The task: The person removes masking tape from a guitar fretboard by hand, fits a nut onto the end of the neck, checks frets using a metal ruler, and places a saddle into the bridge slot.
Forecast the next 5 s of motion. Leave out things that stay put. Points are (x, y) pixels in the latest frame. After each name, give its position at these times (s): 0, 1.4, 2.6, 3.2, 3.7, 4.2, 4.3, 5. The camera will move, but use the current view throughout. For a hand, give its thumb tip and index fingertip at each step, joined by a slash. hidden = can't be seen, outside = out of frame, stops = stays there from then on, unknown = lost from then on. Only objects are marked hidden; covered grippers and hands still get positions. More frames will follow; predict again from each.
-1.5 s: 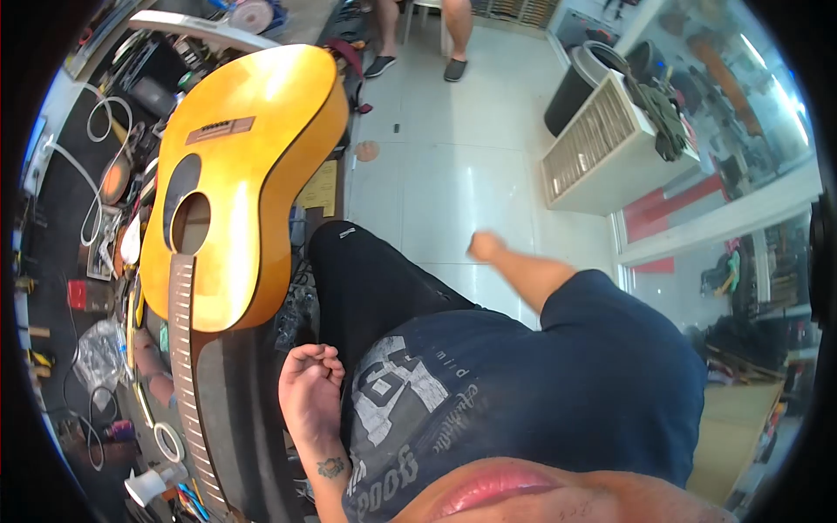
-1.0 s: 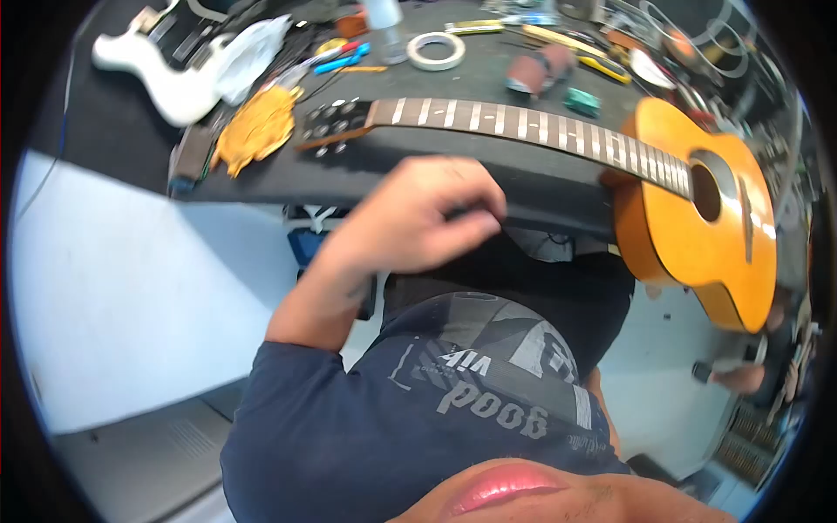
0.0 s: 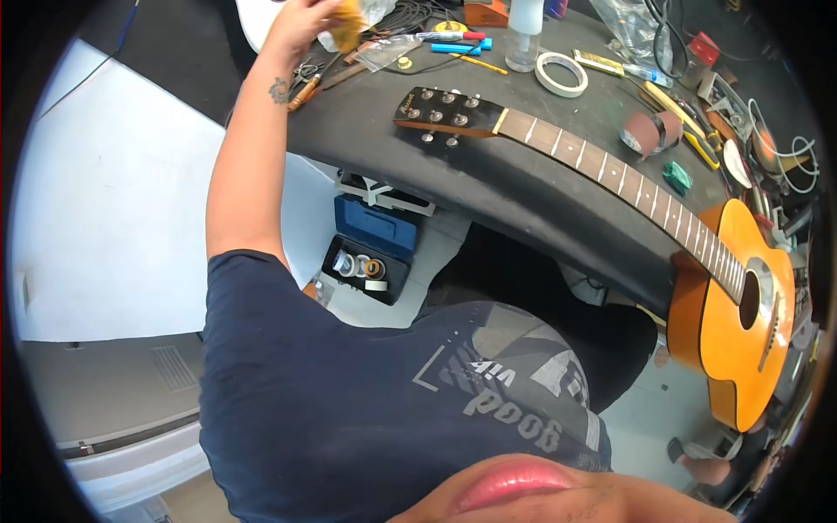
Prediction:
yellow cloth: (345, 24) (394, 27) stops
small white guitar nut: hidden hidden (535, 197) (553, 195) (493, 116) (501, 119) stops
left hand: (339, 3)/outside (242, 108)/(241, 103) (532, 218)/(532, 202) (549, 224)/(552, 166) (488, 141)/(501, 99) (493, 141)/(512, 106) (494, 143)/(512, 106) (493, 148)/(504, 118)

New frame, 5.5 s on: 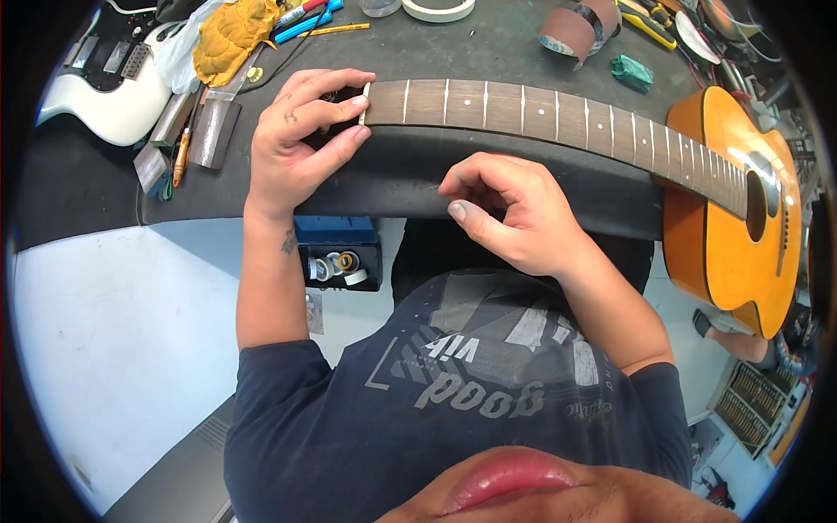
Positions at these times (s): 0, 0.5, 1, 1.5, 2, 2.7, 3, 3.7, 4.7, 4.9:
small white guitar nut: (365, 103) (366, 104) (366, 103) (367, 103) (348, 101) (328, 108) (331, 99) (360, 109) stops
left hand: (364, 135)/(368, 107) (364, 135)/(366, 106) (362, 136)/(364, 112) (362, 135)/(361, 109) (339, 135)/(356, 100) (310, 109)/(321, 87) (323, 105)/(321, 94) (346, 127)/(363, 95) (348, 128)/(358, 114) (349, 124)/(360, 113)

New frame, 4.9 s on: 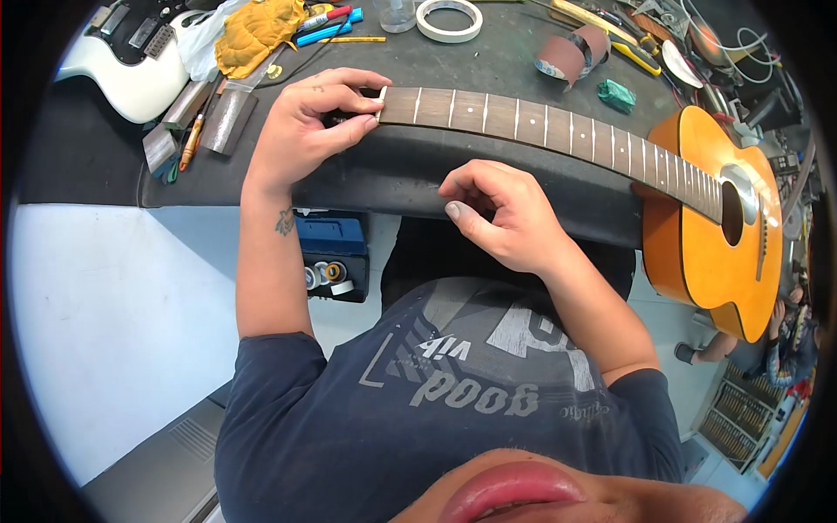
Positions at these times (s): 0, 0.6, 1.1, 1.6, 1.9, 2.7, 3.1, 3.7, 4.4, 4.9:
left hand: (366, 121)/(377, 112) (372, 125)/(378, 111) (371, 125)/(379, 109) (373, 133)/(380, 112) (377, 136)/(378, 94) (370, 126)/(371, 100) (371, 128)/(371, 106) (382, 138)/(380, 111) (386, 140)/(376, 111) (389, 136)/(380, 108)
right hand: (452, 209)/(449, 195) (452, 213)/(450, 195) (451, 212)/(449, 196) (453, 211)/(452, 196) (451, 213)/(449, 196) (451, 227)/(449, 209) (456, 225)/(458, 207) (776, 132)/(775, 133) (767, 127)/(769, 134) unknown

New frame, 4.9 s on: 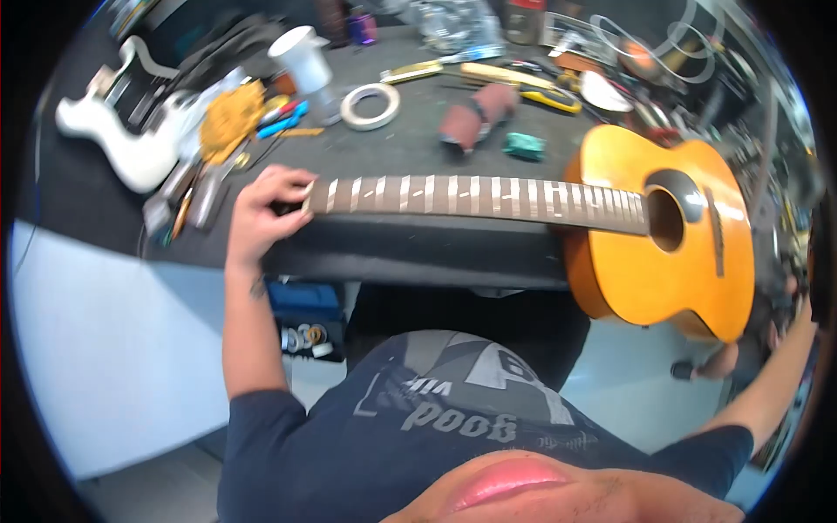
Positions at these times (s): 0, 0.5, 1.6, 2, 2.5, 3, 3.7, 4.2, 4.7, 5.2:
small white guitar nut: (307, 197) (312, 192) (308, 191) (309, 193) (318, 199) (326, 199) (314, 193) stops
flat yellow glue tube: (411, 71) (411, 71) (411, 71) (411, 71) (411, 71) (405, 54) hidden (792, 335) (783, 342) (783, 341)

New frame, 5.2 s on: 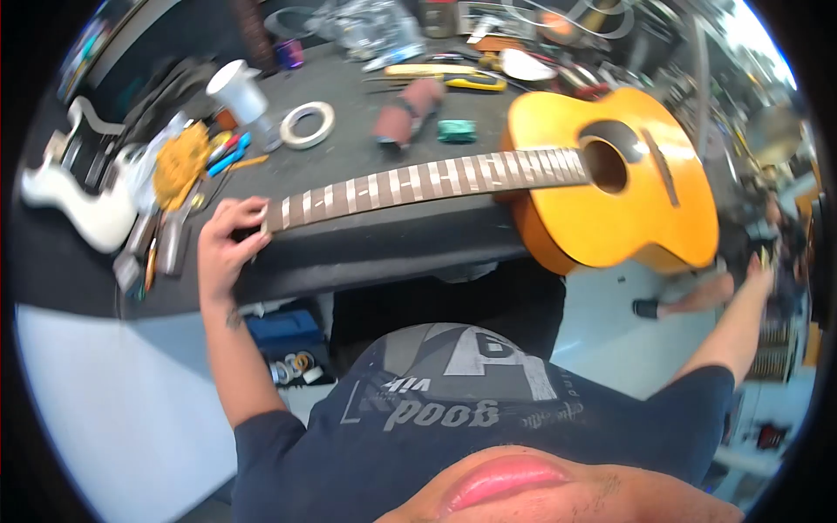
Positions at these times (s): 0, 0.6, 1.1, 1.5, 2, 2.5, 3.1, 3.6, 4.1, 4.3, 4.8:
small white guitar nut: (265, 218) (274, 214) (274, 214) (282, 209) (277, 187) (277, 187) (277, 187) (277, 187) (279, 190) (281, 190) (273, 170)
short metal ruler: hidden hidden hidden hidden hidden hidden (129, 288) (256, 215) (306, 164) stops
left hand: (268, 240)/(260, 221) (267, 243)/(262, 222) (266, 240)/(260, 221) (267, 241)/(262, 223) (206, 234)/(188, 205) (128, 299)/(126, 299) (129, 302)/(127, 304) (225, 226)/(221, 217) (269, 199)/(272, 185) (272, 199)/(275, 186) (266, 180)/(265, 174)
right hand: (767, 259)/(761, 252) (766, 238)/(760, 231) (768, 224)/(759, 214) (558, 270)/(559, 272) (387, 268)/(394, 270) (384, 262)/(391, 265) (383, 266)/(389, 266) (307, 232)/(295, 210) (318, 162)/(327, 157) (321, 166)/(330, 161) (321, 167)/(330, 163)

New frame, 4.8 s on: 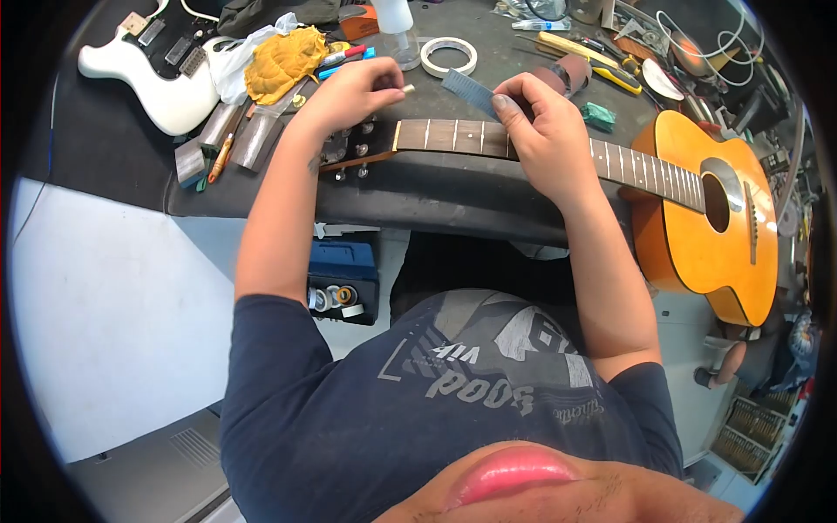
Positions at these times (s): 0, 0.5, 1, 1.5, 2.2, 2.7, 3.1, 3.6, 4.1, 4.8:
small white guitar nut: (407, 89) (382, 125) (396, 134) stops
short metal ruler: (477, 95) (476, 96) (476, 96) (464, 99) (431, 113) (431, 114) (430, 116) (426, 116) (423, 138) (423, 141)
left hand: (400, 95)/(400, 89) (385, 133)/(390, 112) (397, 157)/(398, 133) (394, 154)/(399, 134) (397, 158)/(398, 132) (397, 159)/(398, 131) (393, 158)/(397, 131) (395, 155)/(398, 130) (391, 155)/(398, 133) (388, 153)/(399, 131)
right hand: (495, 100)/(500, 100) (495, 100)/(497, 99) (495, 101)/(497, 100) (484, 103)/(486, 101) (450, 113)/(444, 99) (448, 113)/(444, 102) (449, 115)/(445, 103) (449, 116)/(450, 111) (450, 140)/(435, 128) (456, 144)/(436, 130)

